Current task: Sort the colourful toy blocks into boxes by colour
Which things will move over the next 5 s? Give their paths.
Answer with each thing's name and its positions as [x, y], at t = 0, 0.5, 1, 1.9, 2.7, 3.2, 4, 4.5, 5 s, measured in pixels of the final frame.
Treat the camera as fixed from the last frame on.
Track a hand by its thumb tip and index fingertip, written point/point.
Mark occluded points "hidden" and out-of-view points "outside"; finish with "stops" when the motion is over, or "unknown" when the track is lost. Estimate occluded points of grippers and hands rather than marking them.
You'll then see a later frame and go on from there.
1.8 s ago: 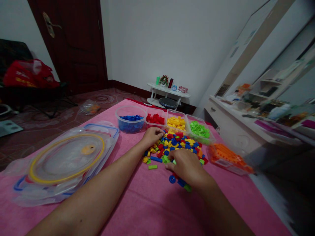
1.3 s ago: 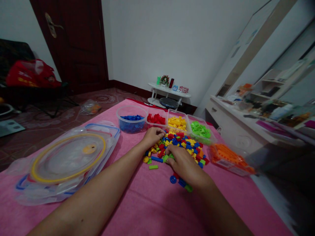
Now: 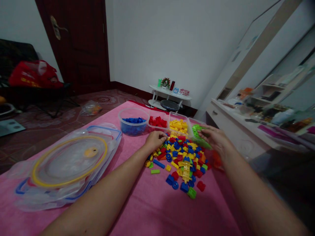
small green toy block: hidden hidden hidden hidden hidden [150, 145] [157, 140] [161, 138] [162, 129]
left hand: [166, 139]/[167, 139] [166, 139]/[168, 139] [166, 139]/[168, 139] [166, 139]/[168, 139] [166, 123]/[172, 130] [163, 126]/[163, 131] [148, 151]/[154, 149] [158, 141]/[161, 140] [164, 132]/[163, 130]

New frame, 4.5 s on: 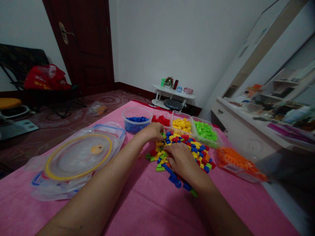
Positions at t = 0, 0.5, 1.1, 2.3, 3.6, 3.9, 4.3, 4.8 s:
pile of mixed toy blocks: [186, 153] [185, 157] [178, 163] [179, 163] [184, 159] [184, 159] [181, 161] [182, 163]
small green toy block: [164, 136] [165, 127] [173, 132] hidden hidden hidden hidden hidden
left hand: [161, 139]/[164, 138] [167, 131]/[166, 129] [172, 136]/[175, 134] [178, 141]/[176, 142] [165, 131]/[166, 134] [168, 134]/[168, 134] [174, 144]/[175, 139] [176, 141]/[176, 139]
right hand: [169, 156]/[164, 152] [140, 167]/[137, 160] [182, 152]/[177, 148] [184, 161]/[180, 157] [214, 121]/[211, 121] [207, 117]/[203, 119] [189, 143]/[182, 136] [189, 143]/[187, 139]

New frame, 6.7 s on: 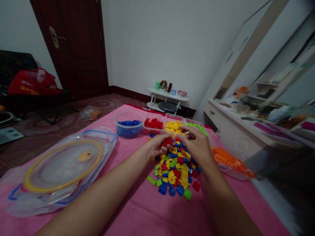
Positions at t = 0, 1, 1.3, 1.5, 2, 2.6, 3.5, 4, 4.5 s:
square green toy block: hidden hidden hidden hidden hidden hidden [147, 164] [161, 152] [175, 140]
left hand: [172, 134]/[173, 137] [161, 147]/[163, 146] [163, 158]/[164, 149] [160, 154]/[164, 150] [152, 153]/[157, 149] [155, 152]/[156, 151] [158, 158]/[155, 155] [146, 166]/[150, 161] [173, 141]/[174, 137]
right hand: [179, 135]/[179, 128] [168, 159]/[170, 156] [166, 157]/[167, 154] [168, 158]/[170, 156] [184, 134]/[179, 129] [177, 165]/[170, 160] [174, 153]/[173, 151] [175, 161]/[175, 158] [177, 135]/[174, 135]

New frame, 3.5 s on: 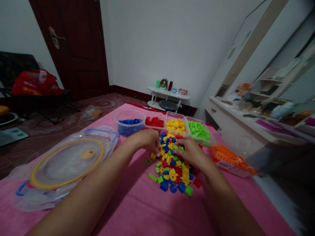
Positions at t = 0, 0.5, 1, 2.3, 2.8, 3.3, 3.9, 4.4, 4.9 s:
pile of mixed toy blocks: [174, 163] [173, 162] [174, 162] [174, 162] [174, 162] [172, 162] [174, 162] [170, 159] [166, 162]
square green toy block: [149, 162] [162, 150] [175, 137] hidden hidden hidden hidden hidden hidden
left hand: [159, 155]/[156, 153] [147, 163]/[152, 159] [174, 139]/[175, 134] [160, 135]/[159, 140] [160, 135]/[160, 140] [160, 136]/[160, 140] [160, 136]/[160, 140] [160, 136]/[159, 140] [166, 142]/[167, 136]
right hand: [175, 151]/[174, 149] [177, 159]/[176, 155] [178, 133]/[175, 133] [178, 136]/[178, 133] [192, 127]/[191, 124] [173, 146]/[172, 143] [182, 154]/[176, 149] [178, 136]/[182, 144] [167, 138]/[170, 145]

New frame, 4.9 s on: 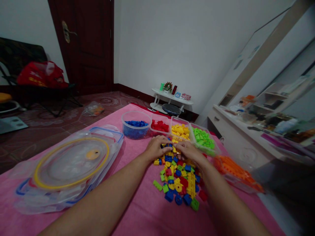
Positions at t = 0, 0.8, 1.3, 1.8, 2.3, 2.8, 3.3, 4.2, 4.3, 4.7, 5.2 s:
pile of mixed toy blocks: [180, 174] [181, 171] [180, 173] [181, 173] [181, 174] [182, 174] [183, 176] [188, 176] [188, 176] [188, 176] [189, 168]
left hand: [172, 149]/[173, 143] [172, 145]/[171, 147] [174, 151]/[173, 148] [176, 146]/[178, 145] [172, 153]/[170, 155] [175, 159]/[175, 157] [174, 136]/[178, 139] unknown
right hand: [174, 144]/[176, 153] [184, 142]/[183, 138] [185, 153]/[183, 148] [184, 154]/[182, 149] [181, 153]/[179, 149] [183, 158]/[179, 153] [188, 157]/[185, 154] [214, 140]/[209, 137] [216, 140]/[211, 137] [217, 142]/[211, 139] [218, 142]/[212, 140]

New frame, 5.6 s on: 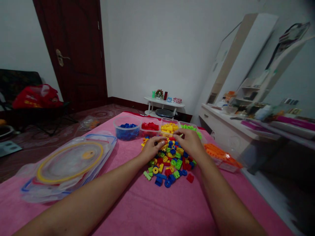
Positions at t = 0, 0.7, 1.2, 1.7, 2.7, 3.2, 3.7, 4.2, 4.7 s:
pile of mixed toy blocks: [169, 161] [166, 159] [166, 159] [166, 159] [165, 162] [163, 161] stops
left hand: [166, 143]/[168, 139] [161, 137]/[164, 141] [160, 138]/[164, 143] [161, 139]/[164, 144] [156, 135]/[162, 139] [159, 133]/[161, 136] [157, 146]/[156, 147] [153, 155]/[155, 152] [156, 156]/[157, 152]
right hand: [175, 136]/[173, 135] [166, 147]/[166, 145] [173, 134]/[175, 132] [182, 139]/[184, 137] [166, 143]/[165, 140] [168, 148]/[166, 142] [171, 149]/[169, 146] [164, 153]/[159, 150] [164, 155]/[160, 151]

